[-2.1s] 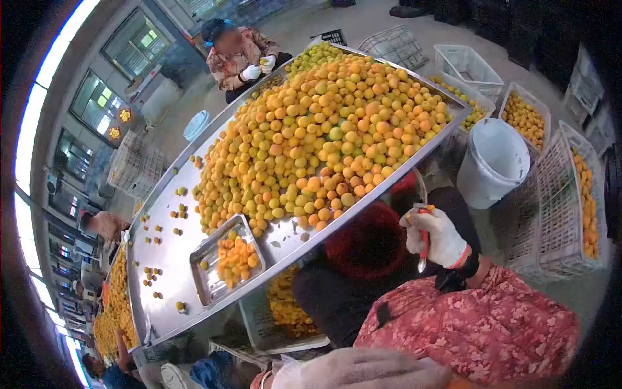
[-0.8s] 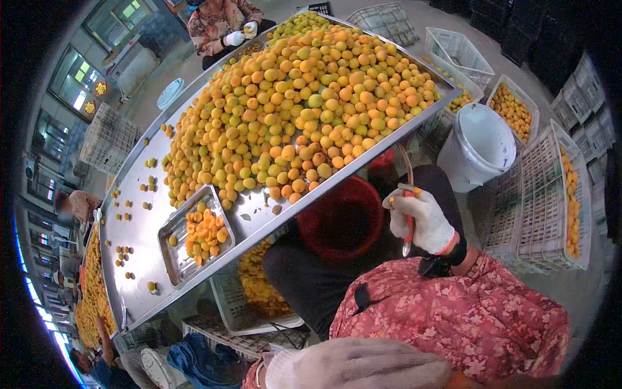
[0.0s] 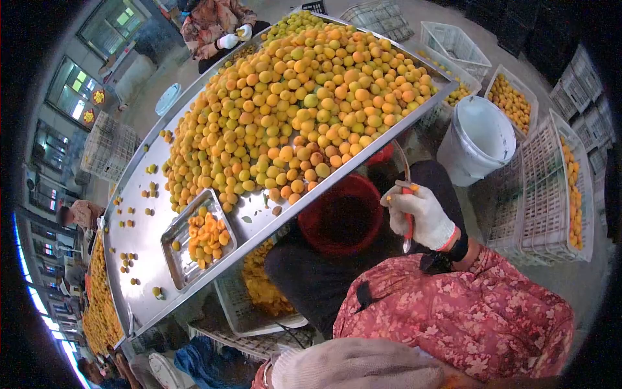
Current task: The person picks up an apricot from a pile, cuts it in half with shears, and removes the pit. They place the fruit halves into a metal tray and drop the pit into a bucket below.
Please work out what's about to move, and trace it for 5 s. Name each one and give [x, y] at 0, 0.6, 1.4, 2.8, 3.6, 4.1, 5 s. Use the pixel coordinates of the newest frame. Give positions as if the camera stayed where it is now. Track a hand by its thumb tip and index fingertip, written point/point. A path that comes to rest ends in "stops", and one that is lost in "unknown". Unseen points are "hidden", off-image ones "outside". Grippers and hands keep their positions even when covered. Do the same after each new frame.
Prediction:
red-handled curved knife: [408, 196] [410, 194] [388, 219] [391, 207] [393, 199] stops
soft split apricot: hidden [401, 379] [362, 256] [354, 250] [434, 372] [441, 381] [444, 382]
left hand: outside/[424, 369] [384, 380]/[410, 347] [351, 266]/[353, 244] [334, 270]/[338, 255] outside outside outside
right hand: [393, 199]/[387, 203] [391, 203]/[386, 206] [374, 259]/[361, 235] [376, 231]/[364, 228] [381, 203]/[373, 215] [385, 201]/[377, 214] [383, 206]/[375, 216]

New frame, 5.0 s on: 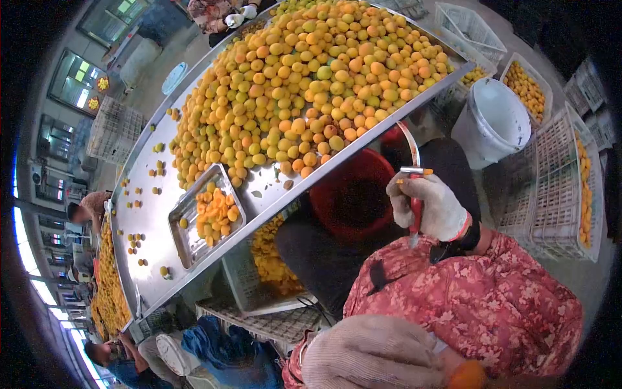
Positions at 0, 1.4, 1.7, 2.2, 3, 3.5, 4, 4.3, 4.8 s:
red-handled curved knife: [416, 176] [399, 192] [428, 171] [502, 138] [326, 83] [283, 129] [285, 96] [296, 94] [310, 93]
soft split apricot: [466, 374] [362, 230] [403, 185] [519, 115] hidden hidden hidden hidden hidden
left hand: outside [342, 249]/[348, 233] [369, 220]/[372, 204] [375, 220]/[380, 209] [230, 130]/[234, 121] [251, 148]/[251, 146] [285, 121]/[284, 112] [294, 123]/[292, 113] [298, 123]/[291, 116]
right hand: [404, 181]/[395, 192] [386, 210]/[372, 204] [418, 195]/[408, 190] [503, 119]/[492, 121] [316, 93]/[317, 93] [295, 135]/[287, 124] [277, 107]/[280, 104] [290, 104]/[293, 105] [308, 81]/[305, 106]

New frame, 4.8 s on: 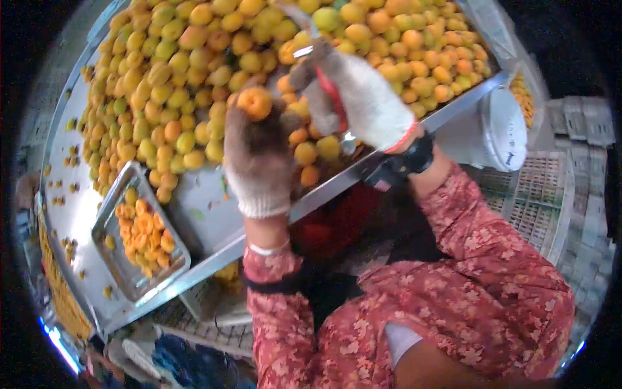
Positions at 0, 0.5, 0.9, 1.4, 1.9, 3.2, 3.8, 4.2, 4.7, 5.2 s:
red-handled curved knife: [319, 66] [287, 99] [279, 108] [265, 109] [264, 105] [266, 130] [266, 133] [269, 130] stops
orange apricot: [254, 103] [233, 115] [231, 123] [246, 116] [242, 116] [220, 121] [225, 123] [226, 119] [230, 121] [231, 122]
left hand: [274, 117]/[262, 101] [240, 124]/[231, 101] [247, 126]/[233, 100] [250, 126]/[245, 110] [233, 124]/[237, 103] [197, 135]/[211, 101] [211, 135]/[226, 105] [195, 131]/[219, 96] [211, 134]/[230, 101] [212, 131]/[236, 102]
right hand: [328, 42]/[298, 88] [292, 109]/[281, 125] [280, 122]/[267, 136] [264, 135]/[274, 123] [255, 138]/[275, 121] [265, 159]/[275, 136] [258, 157]/[271, 138] [263, 156]/[274, 133] [267, 155]/[278, 134] [268, 155]/[280, 133]

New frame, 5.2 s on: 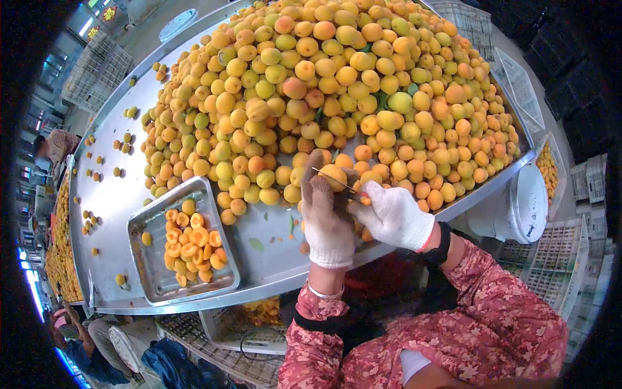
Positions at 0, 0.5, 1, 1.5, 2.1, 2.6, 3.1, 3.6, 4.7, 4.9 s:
red-handled curved knife: [356, 193] [358, 190] [359, 190] [362, 182] [365, 190] [395, 163] [395, 155] [392, 167] [402, 162] [405, 160]
orange apricot: [332, 178] [334, 176] [340, 177] [347, 177] [349, 183] [347, 182] [378, 174] [377, 185] [384, 191] [381, 185]
left hand: [321, 182]/[334, 161] [340, 181]/[346, 164] [322, 176]/[355, 162] [358, 184]/[354, 165] [351, 181]/[352, 168] [365, 190]/[351, 163] [375, 193]/[372, 177] [392, 223]/[369, 185] [387, 202]/[379, 187] [384, 192]/[376, 181]
right hand: [351, 210]/[361, 194] [352, 206]/[364, 193] [359, 206]/[365, 194] [365, 200]/[366, 189] [364, 216]/[357, 215] [378, 192]/[378, 167] [383, 178]/[378, 167] [379, 190]/[372, 177] [387, 176]/[380, 170] [388, 178]/[383, 170]

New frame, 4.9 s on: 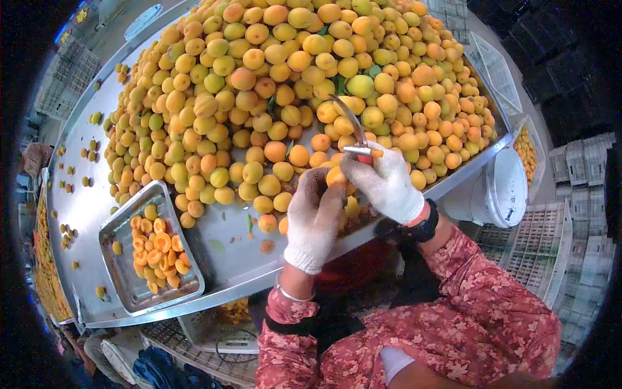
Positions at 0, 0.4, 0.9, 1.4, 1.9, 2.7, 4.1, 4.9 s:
red-handled curved knife: [363, 149] [358, 150] [438, 118] [438, 142] [404, 119] [406, 123] [389, 121] [366, 134]
orange apricot: [337, 178] [336, 186] [351, 194] [351, 196] [357, 190] hidden [183, 265] [183, 265]
orange apricot: [275, 152] [275, 152] [275, 152] [275, 152] [275, 152] [275, 152] hidden [326, 166]
left hand: [341, 186]/[332, 173] [345, 198]/[333, 178] [360, 199]/[353, 185] [360, 200]/[356, 188] [360, 201]/[350, 177] [287, 191]/[277, 187] [277, 163]/[268, 147] [335, 184]/[309, 147]
right hand: [343, 170]/[339, 162] [343, 171]/[343, 176] [416, 112]/[406, 145] [402, 136]/[396, 151] [394, 112]/[391, 148] [391, 122]/[384, 119] [384, 129]/[367, 130] [355, 152]/[345, 143]

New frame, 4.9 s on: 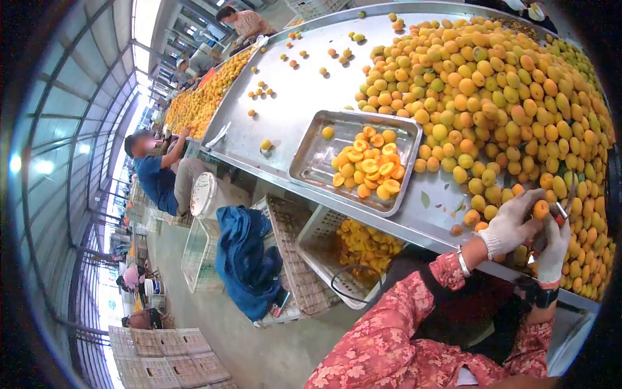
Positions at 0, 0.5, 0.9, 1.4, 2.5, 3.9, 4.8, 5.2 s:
red-handled curved knife: [561, 212] [561, 210] [557, 210] [540, 212] [537, 218] [542, 217] [523, 221] [524, 219]
orange apricot: [540, 209] [527, 197] [523, 194] [519, 193] [521, 211] [526, 198] [521, 194] [519, 191]
left hand: [537, 223]/[539, 190] [524, 196]/[531, 189] [512, 186]/[524, 185] [514, 184]/[525, 183] [525, 228]/[530, 203] [529, 201]/[531, 186] [516, 188]/[528, 190] [524, 201]/[526, 183]
right hand: [550, 218]/[547, 208] [563, 214]/[546, 207] [561, 215]/[546, 208] [536, 217]/[533, 208] [532, 227]/[536, 223] [545, 228]/[525, 237] [516, 228]/[522, 226] [516, 223]/[524, 224]

